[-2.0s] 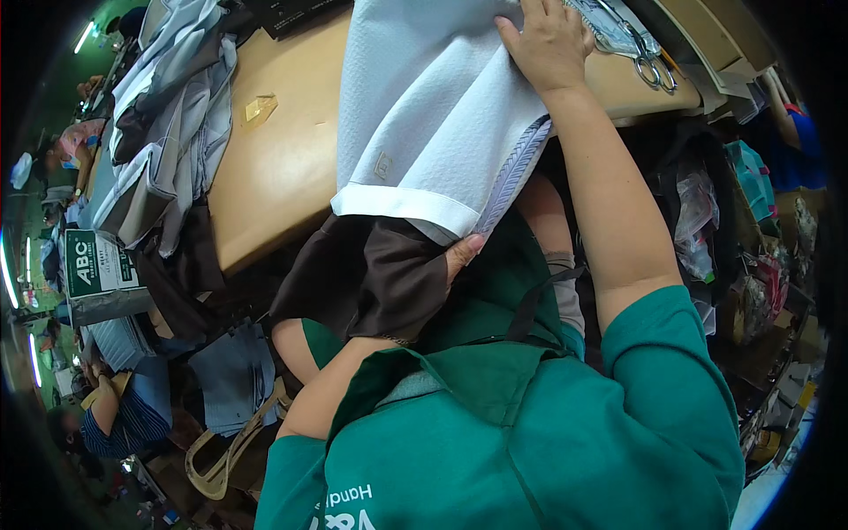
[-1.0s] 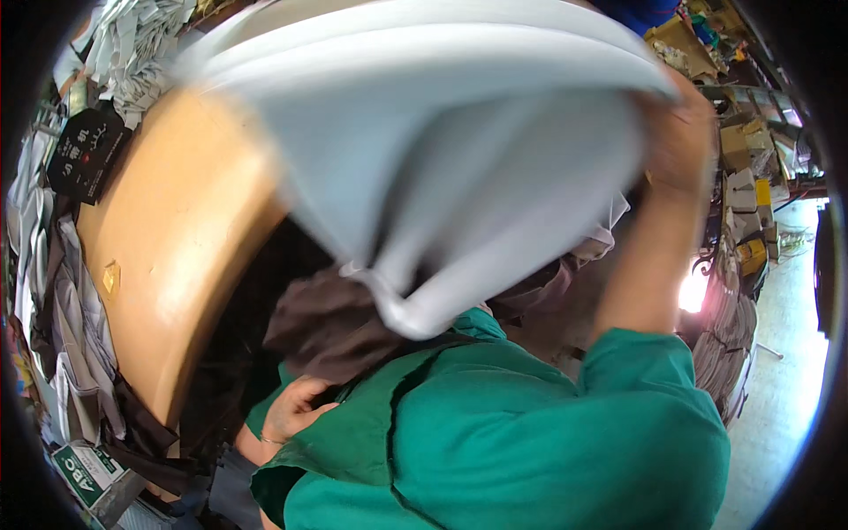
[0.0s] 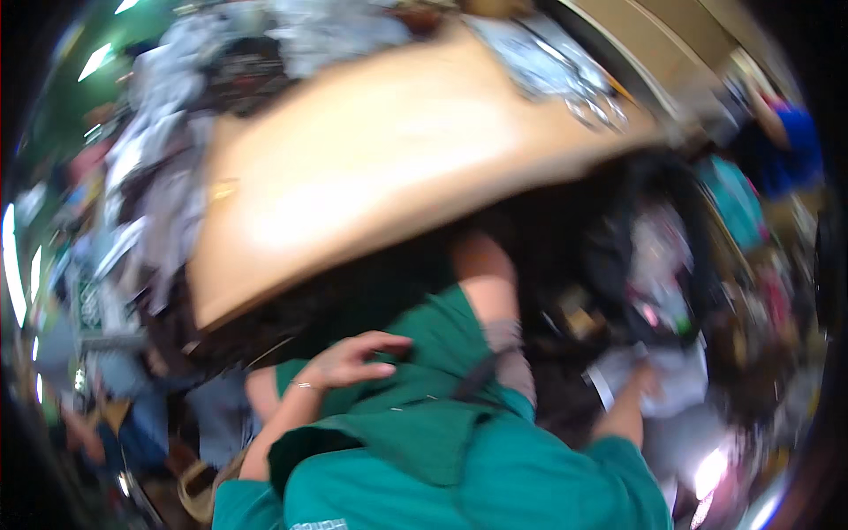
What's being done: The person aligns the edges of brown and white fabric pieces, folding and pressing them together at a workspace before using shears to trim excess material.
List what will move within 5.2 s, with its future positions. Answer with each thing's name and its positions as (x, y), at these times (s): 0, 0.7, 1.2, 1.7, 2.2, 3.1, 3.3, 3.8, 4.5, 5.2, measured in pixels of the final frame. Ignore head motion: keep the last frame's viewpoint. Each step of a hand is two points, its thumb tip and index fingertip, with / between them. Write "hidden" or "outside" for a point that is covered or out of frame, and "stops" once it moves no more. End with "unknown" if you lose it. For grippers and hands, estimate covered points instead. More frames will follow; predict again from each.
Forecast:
white fabric bag with brown lining: hidden (129, 147) (133, 131) (174, 237) (282, 197) (284, 212) (287, 217) (298, 213) (285, 216) (264, 203)
left hand: (392, 373)/(406, 343) (137, 173)/(140, 172) (87, 177)/(88, 183) (228, 299)/(216, 271) (316, 275)/(289, 223) (346, 302)/(340, 304) (322, 293)/(329, 296) (405, 335)/(406, 327) (312, 294)/(294, 272) (263, 279)/(249, 247)
right hand: (647, 353)/(667, 371) (672, 336)/(681, 334) (554, 436)/(559, 428) (460, 338)/(473, 330) (365, 172)/(369, 194) (344, 290)/(345, 262) (373, 288)/(358, 269) (369, 292)/(355, 283) (341, 332)/(338, 327) (364, 150)/(362, 107)

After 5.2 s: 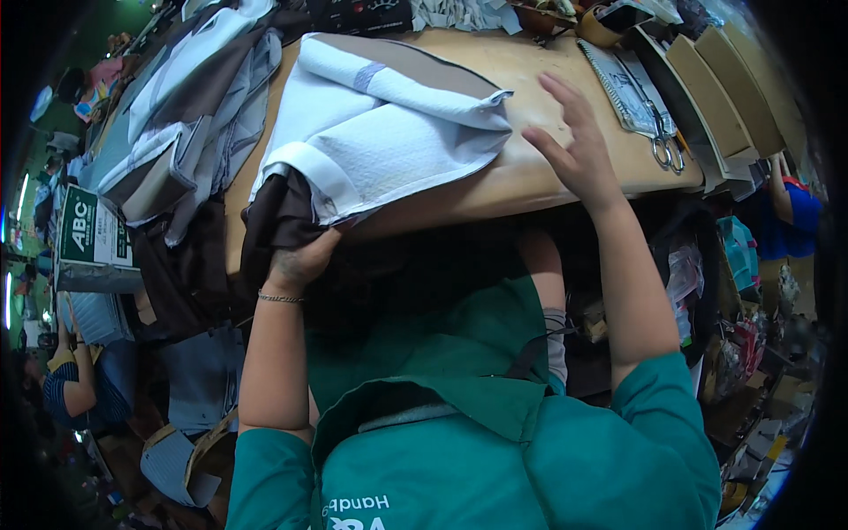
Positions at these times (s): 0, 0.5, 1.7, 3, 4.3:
white fabric bag with brown lining: (371, 139) (400, 140) (406, 146) (395, 140) (385, 133)
left hand: (346, 220)/(334, 182) (357, 231)/(347, 204) (357, 174)/(353, 168) (379, 215)/(353, 165) (383, 224)/(346, 181)
right hand: (521, 123)/(535, 87) (540, 74)/(554, 87) (416, 230)/(396, 215) (403, 238)/(408, 219) (370, 180)/(376, 163)

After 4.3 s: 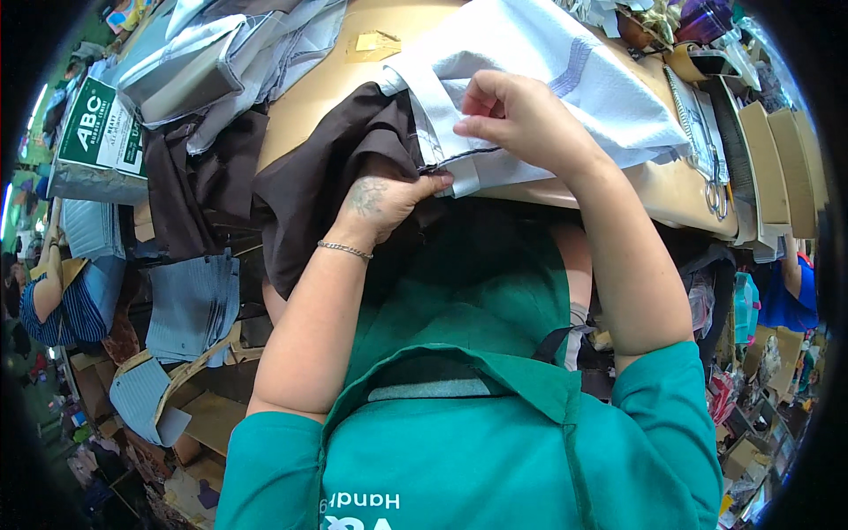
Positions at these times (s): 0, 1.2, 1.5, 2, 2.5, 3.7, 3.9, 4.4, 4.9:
white fabric bag with brown lining: (484, 86) (490, 90) (493, 91) (490, 95) (484, 96) (484, 115) (482, 105) (480, 109) (487, 104)
left hand: (458, 179)/(420, 122) (451, 180)/(429, 125) (454, 166)/(428, 125) (429, 166)/(406, 121) (431, 160)/(397, 108) (442, 166)/(407, 114) (431, 170)/(401, 117) (408, 171)/(401, 151) (376, 181)/(382, 207)
right hand: (456, 129)/(467, 113) (447, 161)/(452, 152) (470, 158)/(467, 148) (465, 165)/(455, 153) (466, 174)/(455, 160) (466, 193)/(454, 165) (462, 193)/(451, 165) (455, 197)/(443, 164) (465, 197)/(441, 167)

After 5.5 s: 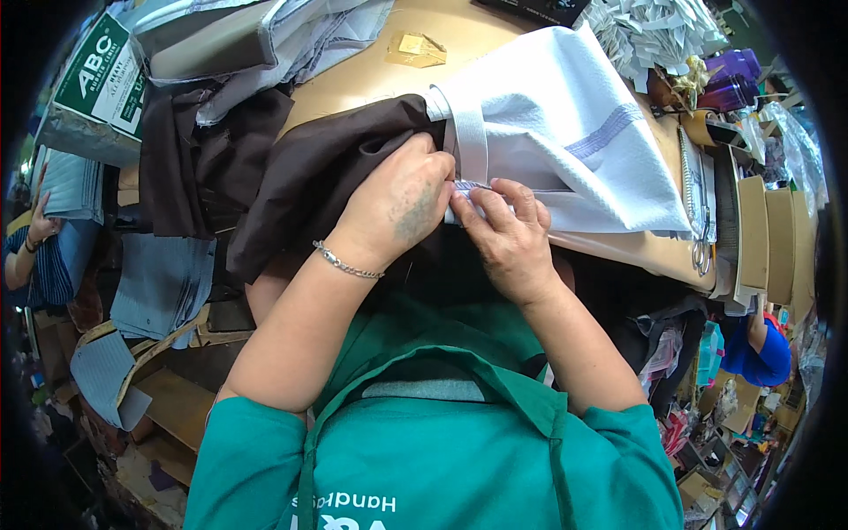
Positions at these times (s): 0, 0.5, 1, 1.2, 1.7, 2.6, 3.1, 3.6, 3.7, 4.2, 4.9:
left hand: (448, 185)/(446, 176) (437, 179)/(427, 169) (438, 203)/(436, 179) (431, 206)/(432, 191) (441, 207)/(454, 182) (439, 215)/(445, 190) (453, 189)/(472, 164) (460, 189)/(477, 161) stops
right hand: (472, 226)/(461, 198) (465, 226)/(456, 198) (475, 220)/(466, 192) (475, 218)/(463, 189) (461, 230)/(457, 198) (468, 225)/(471, 189) (464, 235)/(470, 195) (472, 225)/(481, 194) (481, 224)/(489, 194) (507, 219)/(511, 198) (561, 218)/(562, 204)

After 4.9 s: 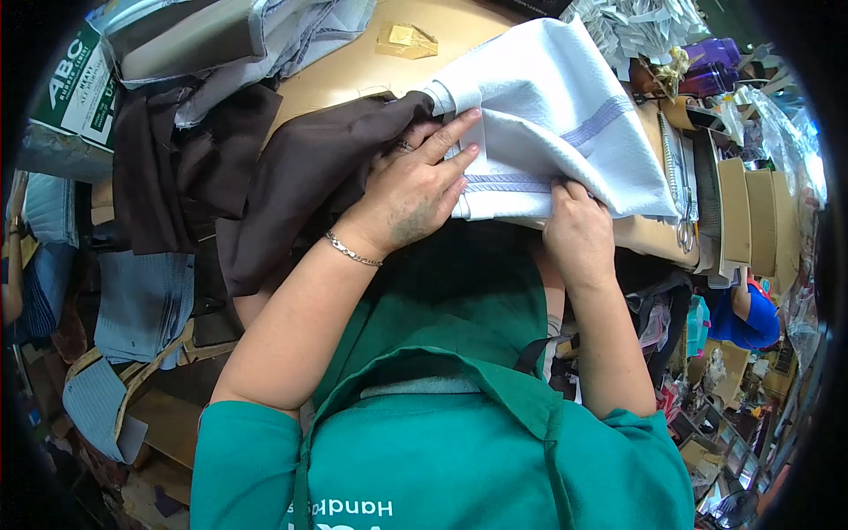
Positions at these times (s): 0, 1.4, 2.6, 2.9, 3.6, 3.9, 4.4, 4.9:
white fabric bag with brown lining: (517, 132) (514, 134) (520, 124) (519, 130) (504, 122) (522, 141) (542, 168) (558, 166)
left hand: (460, 183)/(474, 153) (454, 193)/(475, 155) (434, 212)/(470, 142) (387, 223)/(411, 203) (404, 213)/(398, 224) (419, 248)/(405, 249) (478, 240)/(478, 204) (573, 208)/(561, 174)
right hand: (556, 206)/(556, 192) (509, 217)/(510, 180) (490, 229)/(476, 188) (479, 244)/(481, 227) (401, 240)/(418, 217) (398, 261)/(415, 245) (430, 335)/(448, 320) (690, 176)/(701, 166)

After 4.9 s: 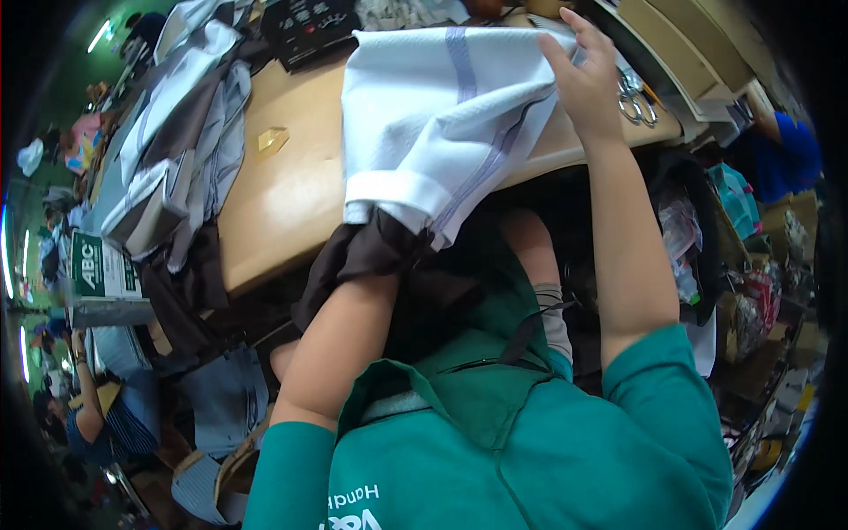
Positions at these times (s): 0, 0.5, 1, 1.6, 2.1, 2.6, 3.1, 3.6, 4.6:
white fabric bag with brown lining: (431, 146) (422, 169) (427, 178) (435, 183) (454, 167) (316, 155) (327, 187) (324, 197) (329, 203)
left hand: (445, 174)/(435, 151) (446, 208)/(445, 184) (421, 288)/(431, 258) (410, 314)/(424, 299) (279, 303)/(297, 293) (257, 230)/(246, 190) (260, 291)/(238, 275) (403, 315)/(386, 316) (381, 288)/(405, 304)
right hand: (531, 50)/(545, 30) (507, 43)/(522, 45) (516, 47)/(525, 50) (514, 54)/(533, 58) (350, 154)/(344, 117) (397, 123)/(399, 97) (403, 273)/(395, 260) (396, 304)/(388, 278) (424, 295)/(421, 289)

